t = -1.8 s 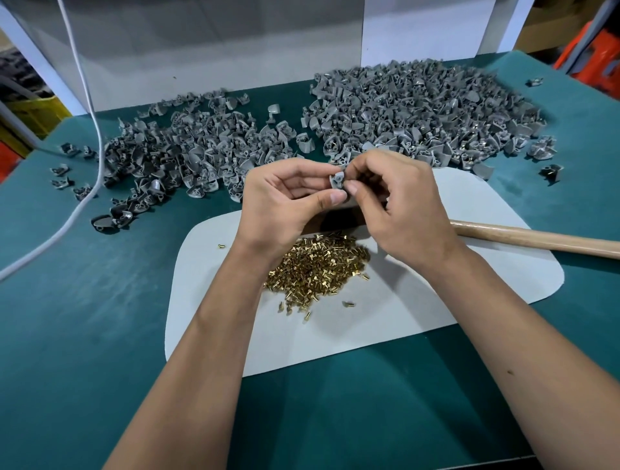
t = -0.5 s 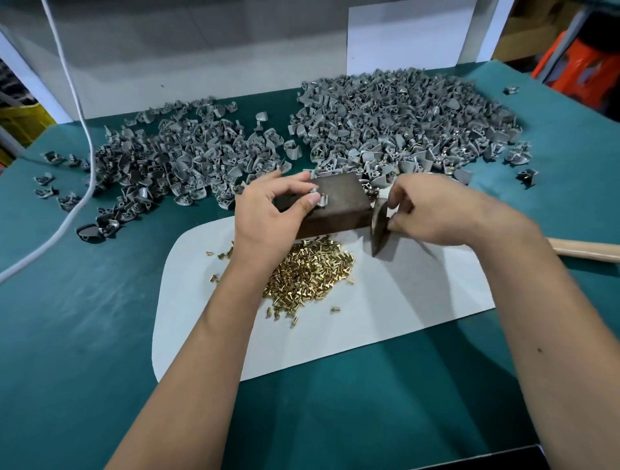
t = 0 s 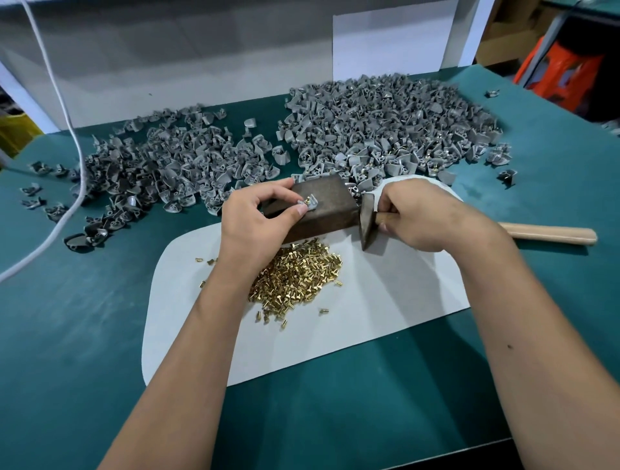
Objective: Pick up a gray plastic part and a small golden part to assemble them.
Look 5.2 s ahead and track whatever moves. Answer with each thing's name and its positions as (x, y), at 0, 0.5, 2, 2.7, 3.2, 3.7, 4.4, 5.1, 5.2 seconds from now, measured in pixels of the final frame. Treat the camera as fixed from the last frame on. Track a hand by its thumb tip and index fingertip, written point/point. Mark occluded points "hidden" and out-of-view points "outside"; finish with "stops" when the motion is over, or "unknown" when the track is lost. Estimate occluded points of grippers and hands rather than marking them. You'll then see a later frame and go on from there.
wooden-handled hammer: (518, 232) (529, 245) (498, 239) (508, 241) (562, 236) (526, 221) (445, 229) stops
gray plastic part: (311, 203) (320, 212) (318, 214) (320, 212) (313, 212) (316, 212) (315, 212) (308, 216) (308, 216)
left hand: (305, 208)/(305, 200) (311, 218)/(312, 210) (312, 219)/(311, 214) (313, 219)/(311, 213) (305, 214)/(309, 208) (306, 213)/(311, 211) (303, 214)/(308, 214) (303, 209)/(309, 217) (306, 209)/(312, 217)
right hand: (382, 220)/(393, 225) (354, 169)/(363, 186) (326, 178)/(340, 195) (328, 150)/(344, 166) (362, 173)/(376, 178) (391, 224)/(394, 223) (314, 221)/(316, 209) (301, 222)/(317, 225) (301, 222)/(312, 225)

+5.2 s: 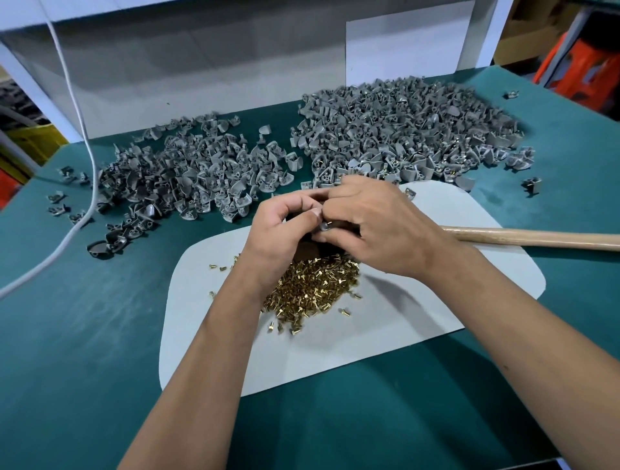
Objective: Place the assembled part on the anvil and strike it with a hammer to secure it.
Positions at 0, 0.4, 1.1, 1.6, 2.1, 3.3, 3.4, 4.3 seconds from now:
gray plastic part: (323, 224) (355, 170) hidden hidden hidden hidden hidden hidden
gray plastic part: hidden hidden hidden (230, 192) (306, 196) (319, 213) (319, 211) (330, 187)
small golden rivet: hidden hidden hidden hidden (325, 194) (320, 208) (321, 210) hidden
left hand: (320, 217)/(326, 225) (249, 205)/(250, 202) (243, 220)/(232, 210) (237, 196)/(234, 202) (317, 212)/(302, 190) (325, 230)/(313, 203) (333, 227)/(310, 198) (331, 206)/(320, 185)
right hand: (316, 230)/(326, 233) (349, 177)/(359, 170) (246, 312)/(245, 294) (246, 288)/(245, 292) (335, 207)/(328, 198) (336, 215)/(330, 199) (333, 212)/(331, 198) (341, 191)/(338, 191)

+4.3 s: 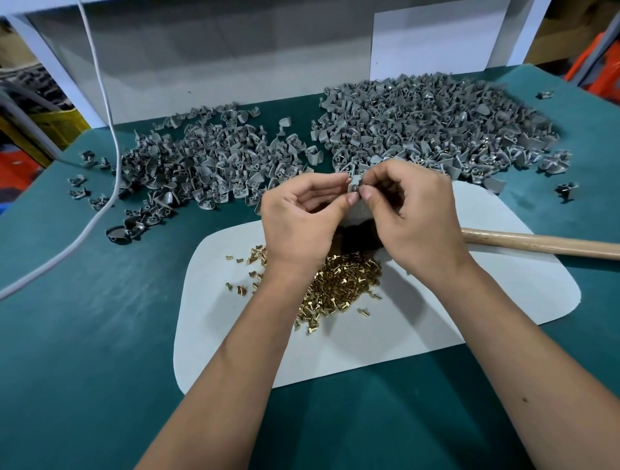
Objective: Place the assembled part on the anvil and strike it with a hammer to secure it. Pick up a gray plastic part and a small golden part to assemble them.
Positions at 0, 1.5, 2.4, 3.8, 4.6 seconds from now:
wooden-handled hammer: (509, 240) (606, 251) outside (551, 263) (568, 254)
gray plastic part: (355, 182) (362, 213) stops
left hand: (354, 202)/(345, 179) (355, 207)/(359, 203) (349, 220)/(350, 216) stops
right hand: (367, 187)/(363, 187) (429, 241)/(433, 234) (405, 147)/(408, 165) (375, 184)/(383, 192) (385, 146)/(389, 154)

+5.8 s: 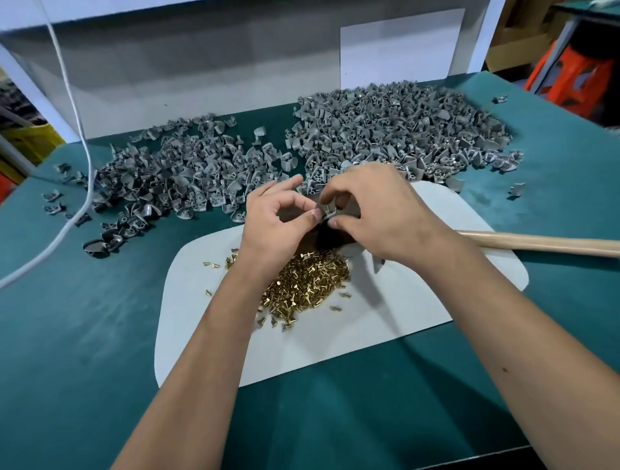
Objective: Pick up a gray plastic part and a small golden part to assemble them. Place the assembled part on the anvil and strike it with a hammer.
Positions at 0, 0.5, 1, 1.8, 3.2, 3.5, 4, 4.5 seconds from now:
gray plastic part: (328, 214) (336, 182) hidden hidden hidden hidden hidden hidden
gray plastic part: hidden (268, 230) (263, 228) (264, 204) hidden hidden hidden hidden
gray plastic part: hidden hidden hidden hidden hidden hidden (272, 185) (315, 199)
left hand: (317, 214)/(319, 211) (254, 224)/(272, 197) (266, 231)/(269, 219) (250, 198)/(258, 200) (192, 231)/(205, 207) (197, 221)/(198, 208) (274, 194)/(268, 182) (308, 208)/(304, 192)
right hand: (325, 219)/(318, 203) (327, 190)/(327, 175) (304, 178)/(300, 161) (264, 208)/(258, 197) (232, 278)/(227, 282) (221, 273)/(223, 272) (312, 200)/(294, 196) (324, 204)/(327, 181)

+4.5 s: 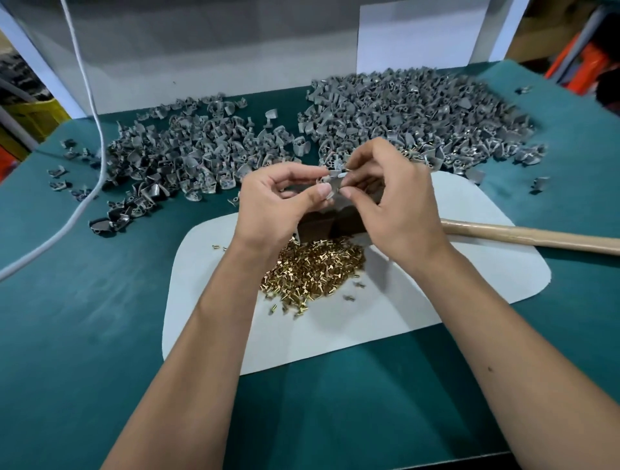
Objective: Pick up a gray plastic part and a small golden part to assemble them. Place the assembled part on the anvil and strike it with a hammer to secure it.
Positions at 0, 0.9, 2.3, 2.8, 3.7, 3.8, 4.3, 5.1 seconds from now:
wooden-handled hammer: (499, 233) (499, 233) (499, 233) (499, 233) (499, 233) (499, 233) (598, 246) (583, 248)
gray plastic part: (334, 184) (333, 188) (334, 183) (338, 177) (345, 185) (346, 187) (334, 181) (345, 201)
small golden rivet: hidden hidden hidden (344, 178) (350, 184) (353, 186) (349, 192) (343, 200)
left hand: (326, 194)/(323, 177) (329, 209)/(329, 176) (329, 203)/(325, 173) (339, 202)/(333, 181) (358, 206)/(350, 186) (358, 204)/(350, 186) (333, 189)/(333, 174) (335, 208)/(335, 202)
right hand: (343, 191)/(349, 166) (341, 194)/(349, 171) (348, 184)/(343, 179) (354, 173)/(349, 171) (358, 174)/(349, 180) (364, 173)/(359, 191) (412, 220)/(408, 204) (385, 181)/(391, 196)

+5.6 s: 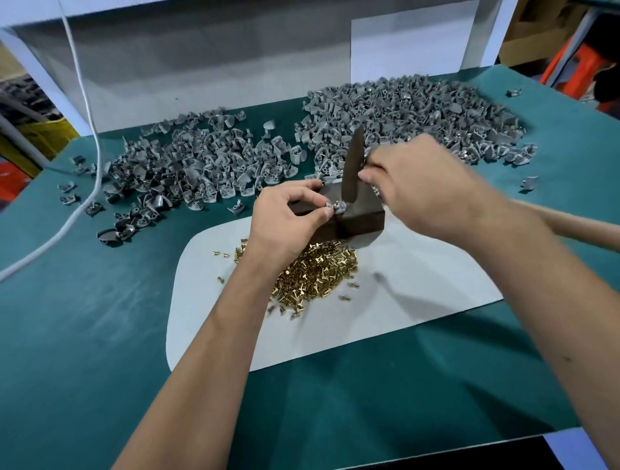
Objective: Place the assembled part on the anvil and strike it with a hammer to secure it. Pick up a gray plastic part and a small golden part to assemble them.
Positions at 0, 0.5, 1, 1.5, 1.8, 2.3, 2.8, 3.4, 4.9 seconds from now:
wooden-handled hammer: (542, 215) (523, 254) (527, 221) (520, 222) (521, 213) (506, 235) (587, 246) (537, 248) (537, 248)
left hand: (329, 212)/(330, 206) (328, 213)/(328, 208) (329, 215)/(329, 209) (328, 215)/(331, 208) (329, 214)/(332, 207) (330, 215)/(330, 208) (323, 210)/(329, 207) (326, 214)/(331, 209) (199, 207)/(202, 190)
right hand: (360, 164)/(373, 180) (351, 170)/(361, 185) (368, 143)/(373, 150) (354, 166)/(364, 181) (358, 164)/(368, 178) (357, 164)/(368, 175) (394, 194)/(409, 196) (341, 218)/(337, 201) (223, 257)/(223, 244)

